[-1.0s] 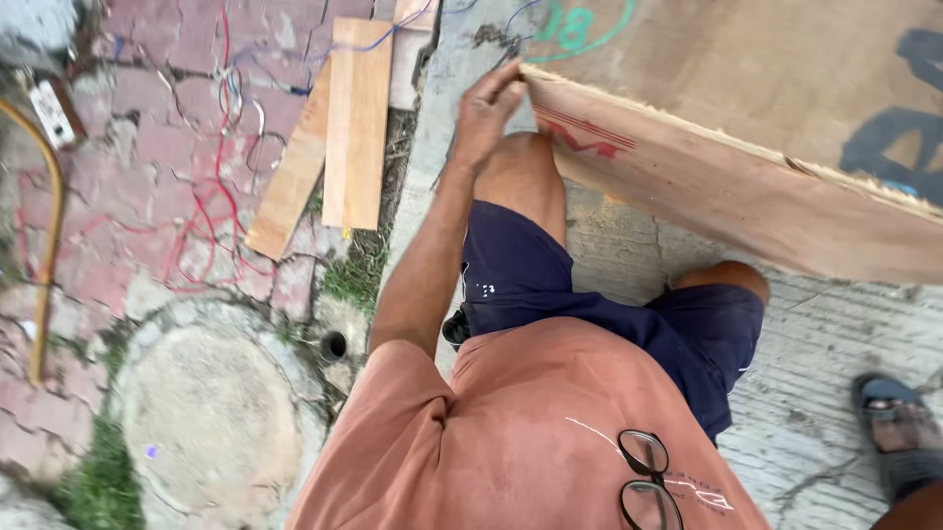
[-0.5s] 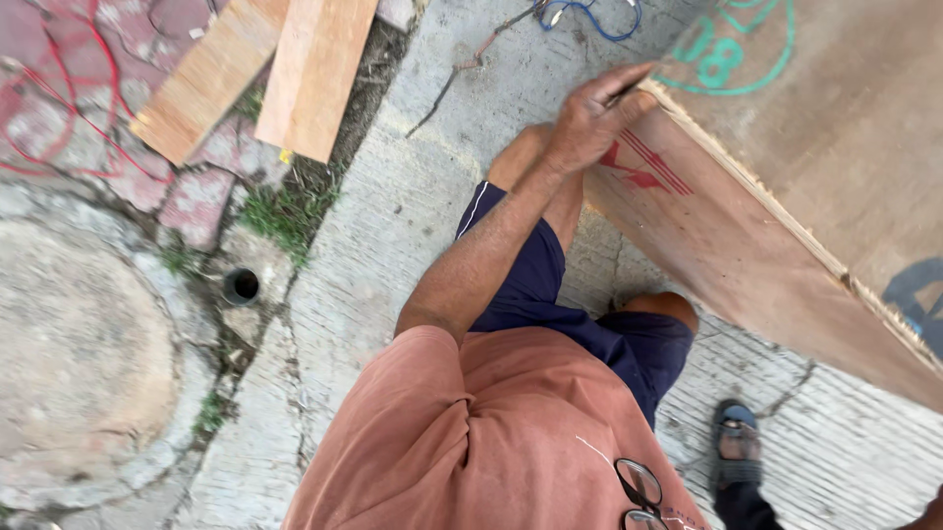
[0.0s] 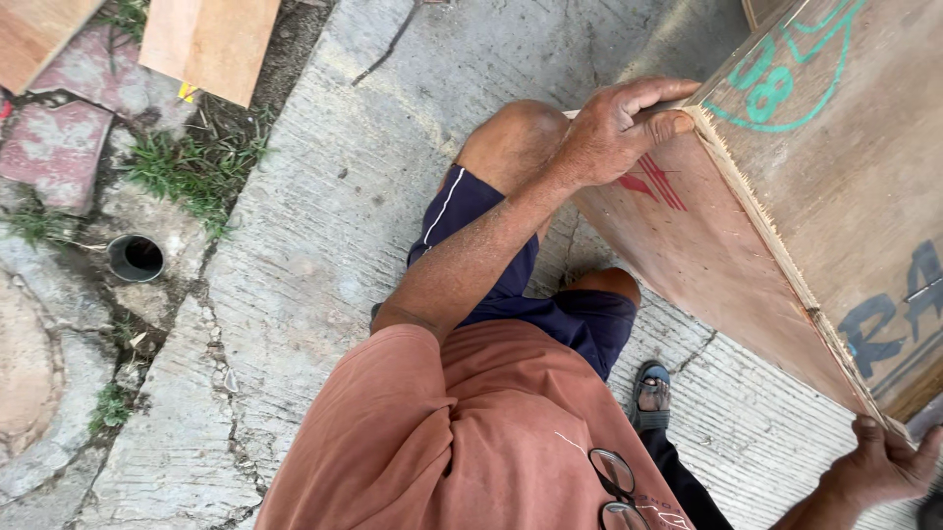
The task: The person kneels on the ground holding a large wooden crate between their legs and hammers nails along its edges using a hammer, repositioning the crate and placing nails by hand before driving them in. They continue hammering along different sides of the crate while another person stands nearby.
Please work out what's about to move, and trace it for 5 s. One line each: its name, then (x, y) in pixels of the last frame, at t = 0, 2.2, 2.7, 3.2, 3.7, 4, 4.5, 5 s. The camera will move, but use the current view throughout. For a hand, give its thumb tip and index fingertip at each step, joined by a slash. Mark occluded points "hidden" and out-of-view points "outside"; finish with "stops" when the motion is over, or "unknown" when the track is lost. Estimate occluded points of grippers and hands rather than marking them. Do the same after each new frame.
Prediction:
plywood panel with red logo: (707, 258) (693, 268) (694, 250) (696, 263) (688, 266) (687, 261) (668, 226) (647, 210)
left hand: (683, 127)/(693, 87) (543, 24)/outside (608, 67)/(647, 22) (593, 76)/(600, 42) (546, 14)/outside outside outside outside
right hand: (862, 416)/(942, 414) (770, 381)/(802, 379) unknown

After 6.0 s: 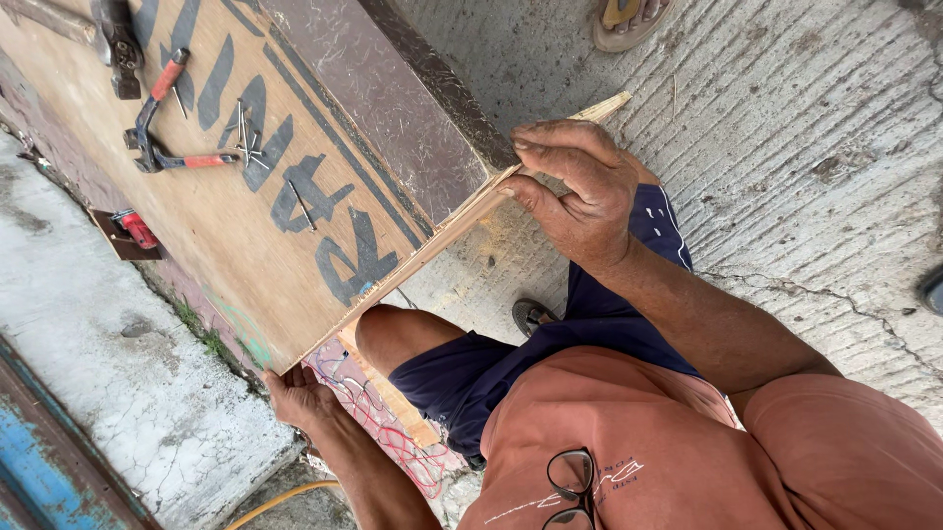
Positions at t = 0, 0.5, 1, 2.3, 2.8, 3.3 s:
plywood panel with red logo: (435, 247) (497, 195) (509, 154) (532, 87) (589, 95) (563, 118)
left hand: (261, 375)/(271, 362) (292, 348)/(306, 351) (310, 301)/(322, 294) (359, 280)/(339, 277) (368, 290)/(356, 280) (366, 288)/(332, 278)
right hand: (501, 189)/(520, 158) (595, 99)/(622, 65) (544, 129)/(522, 96) (391, 251)/(346, 260) (391, 277)/(348, 284) (384, 275)/(348, 276)

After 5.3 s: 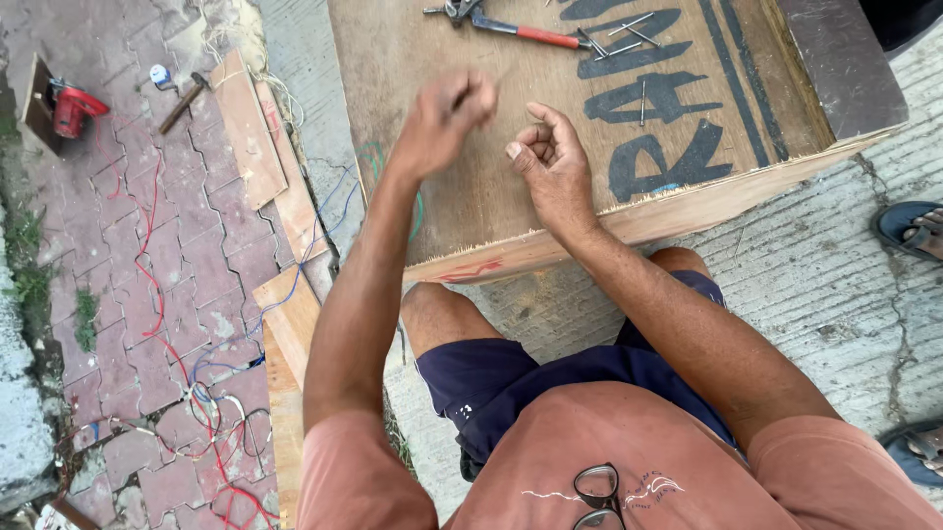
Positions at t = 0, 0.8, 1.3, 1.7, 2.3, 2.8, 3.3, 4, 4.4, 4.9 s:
wooden-handled hammer: hidden outside outside (398, 294) (415, 274) (414, 273) (410, 273) (415, 275) (387, 306) (461, 392)
steel nail: hidden (514, 151) (484, 161) (481, 182) (478, 205) (439, 220) (400, 236) (406, 240) (404, 245) (401, 250)
left hand: (502, 94)/(495, 107) outside outside (367, 214)/(387, 228) (412, 210)/(391, 210) (416, 207)/(396, 207) (409, 209)/(387, 207) (410, 209)/(402, 219) (379, 261)/(373, 258) (482, 396)/(470, 384)
right hand: (512, 150)/(523, 117) (492, 167)/(487, 158) (497, 163)/(493, 156) (513, 157)/(516, 158) (525, 169)/(523, 169) (486, 206)/(469, 204) (443, 220)/(434, 220) (441, 226)/(437, 221) (440, 229)/(437, 225) (440, 238)/(437, 232)

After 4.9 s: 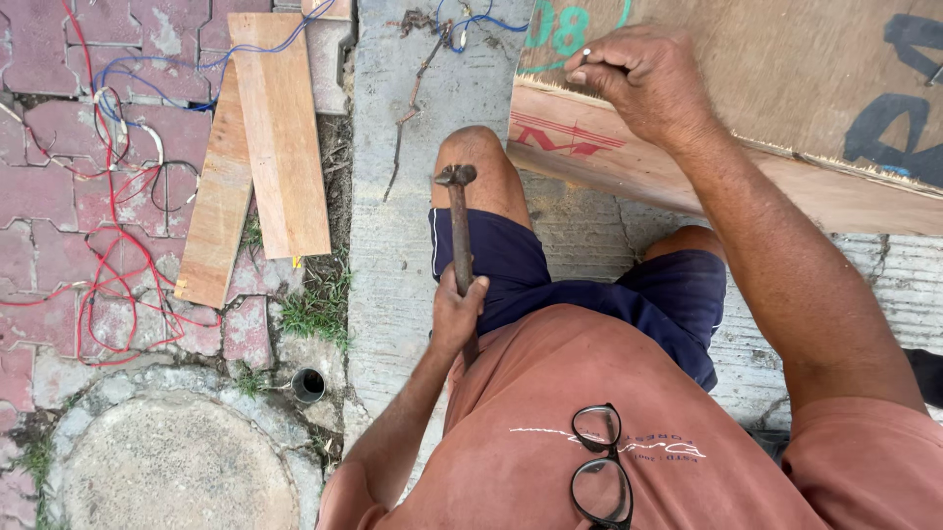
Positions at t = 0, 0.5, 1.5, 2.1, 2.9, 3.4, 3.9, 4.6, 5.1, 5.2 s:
wooden-handled hammer: (461, 258) (459, 149) (447, 131) (470, 156) (394, 95) (362, 82) (411, 104) outside outside (437, 149)
left hand: (485, 273)/(471, 255) (441, 202)/(447, 149) (445, 164)/(450, 114) (472, 182)/(465, 133) (381, 131)/(397, 101) (348, 134)/(351, 147) (386, 151)/(388, 146) (209, 198)/(276, 224) (306, 212)/(330, 209) (438, 205)/(422, 207)
right hand: (574, 76)/(575, 67) (565, 69)/(567, 58) (561, 89)/(567, 49) (599, 103)/(604, 24) (594, 119)/outside (588, 120)/outside (588, 125)/outside stops

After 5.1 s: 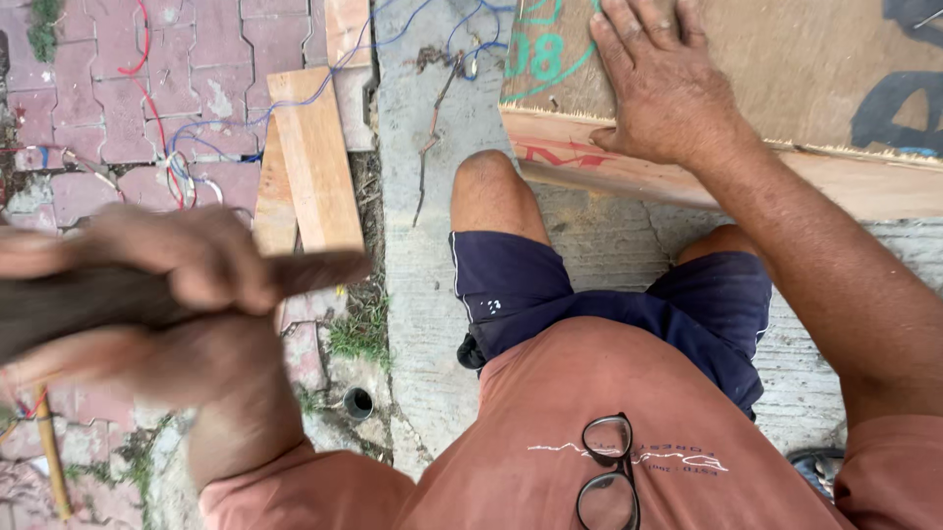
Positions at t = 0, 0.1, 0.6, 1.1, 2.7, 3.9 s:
wooden-handled hammer: (81, 302) (440, 184) (480, 208) (463, 181) (462, 237) (477, 245)
left hand: (328, 250)/(351, 244) (442, 233)/(433, 234) (462, 243)/(446, 221) (450, 222)/(430, 209) (488, 280)/(477, 269) (506, 291)/(490, 277)

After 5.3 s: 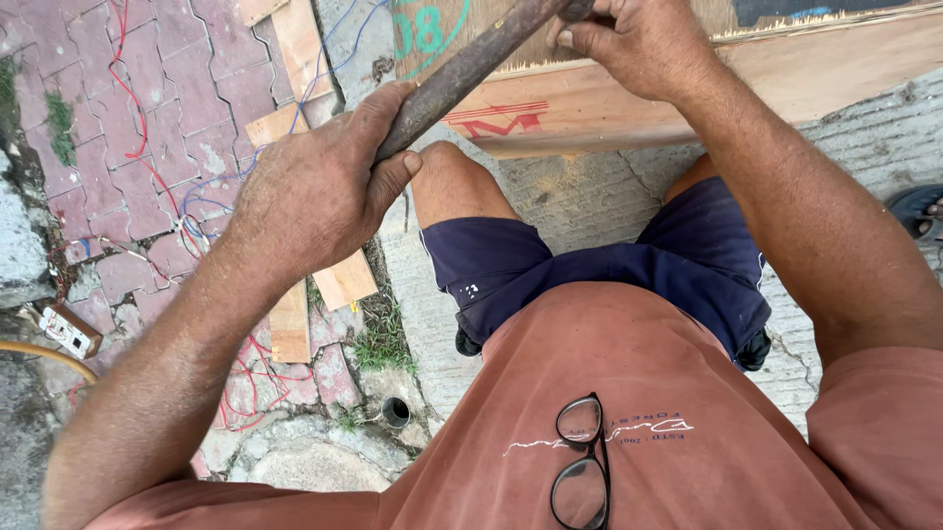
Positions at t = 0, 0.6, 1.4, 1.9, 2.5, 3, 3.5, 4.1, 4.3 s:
wooden-handled hammer: (420, 110) (419, 104) (416, 100) (410, 130) (403, 88) outside outside outside (395, 106)
left hand: (413, 166)/(395, 87) (403, 168)/(390, 67) (399, 156)/(393, 53) (402, 189)/(383, 121) (381, 158)/(366, 79) (159, 34)/(156, 16) (198, 73)/(182, 68) (84, 43)/(126, 56) (359, 123)/(317, 80)
right hand: (568, 38)/(573, 34) (557, 42)/(563, 39) (548, 42)/(557, 41) (560, 80)/(565, 36) (611, 79)/outside (601, 81)/outside (606, 84)/outside (611, 84)/outside (610, 84)/outside

